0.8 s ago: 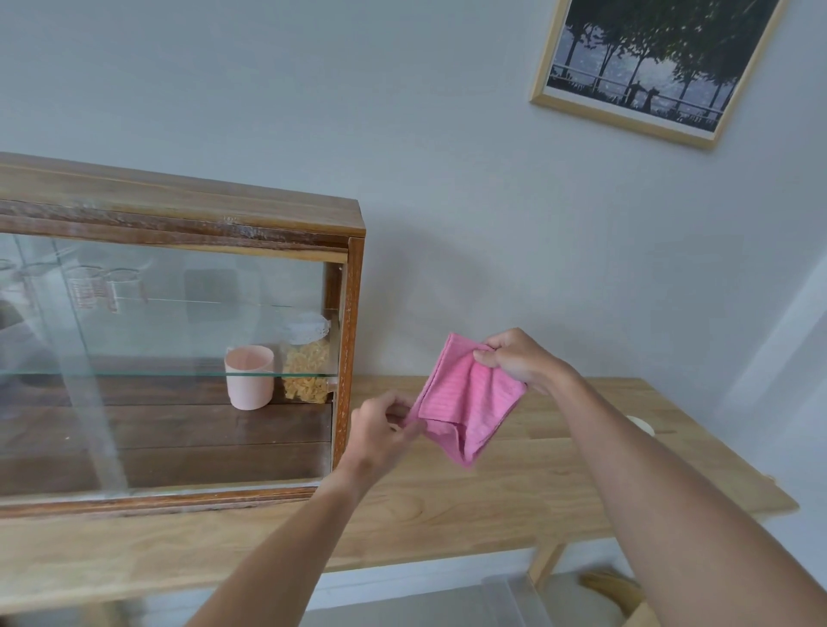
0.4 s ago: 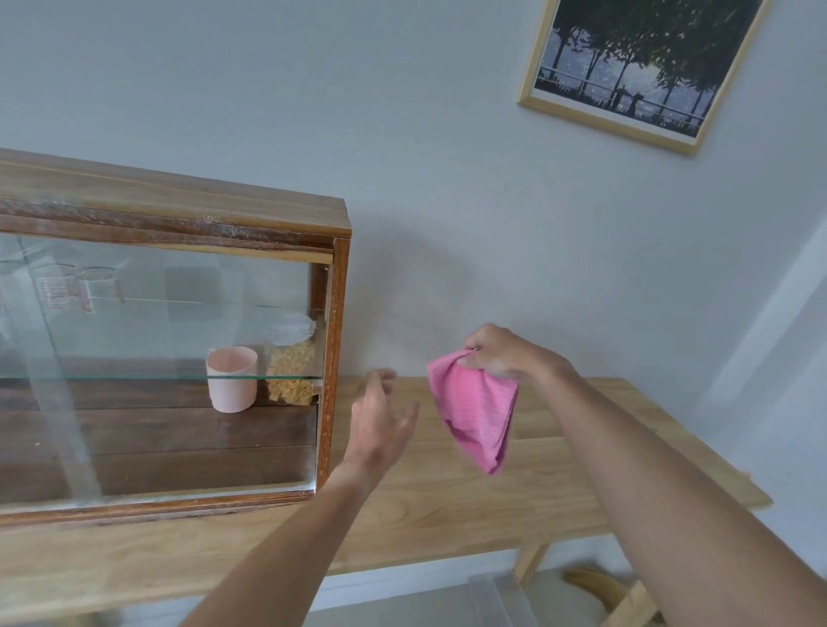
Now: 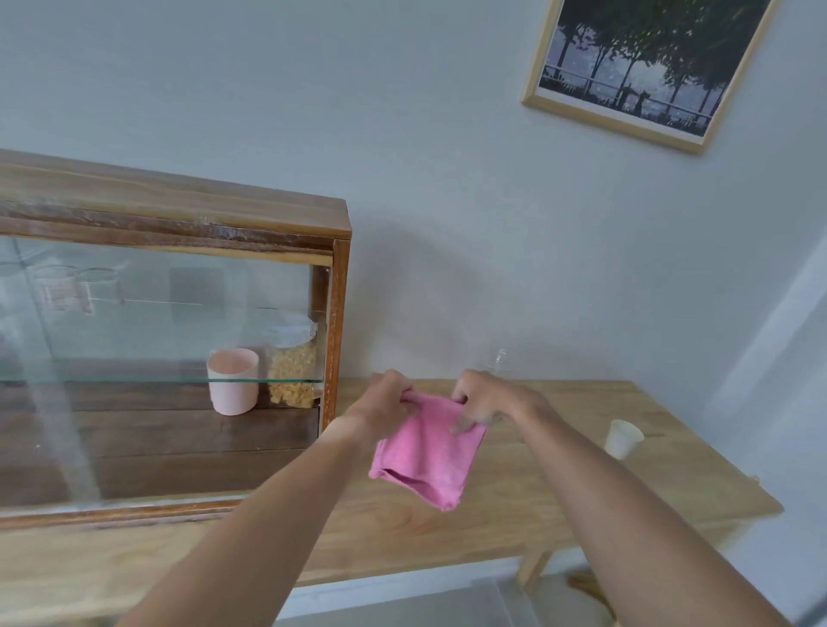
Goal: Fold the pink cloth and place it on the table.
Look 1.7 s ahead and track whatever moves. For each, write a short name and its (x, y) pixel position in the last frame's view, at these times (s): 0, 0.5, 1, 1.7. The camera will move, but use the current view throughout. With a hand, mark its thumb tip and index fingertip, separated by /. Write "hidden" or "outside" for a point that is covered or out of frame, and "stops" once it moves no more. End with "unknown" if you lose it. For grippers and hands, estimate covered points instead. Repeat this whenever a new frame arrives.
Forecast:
pink cloth: (428, 449) (404, 450) (396, 481) (379, 491)
left hand: (408, 403)/(410, 415) (374, 471)/(397, 451) (375, 522)/(368, 505) (136, 579)/(160, 544)
right hand: (454, 432)/(465, 418) (452, 484)/(427, 497) (407, 503)/(425, 469) (180, 571)/(193, 564)

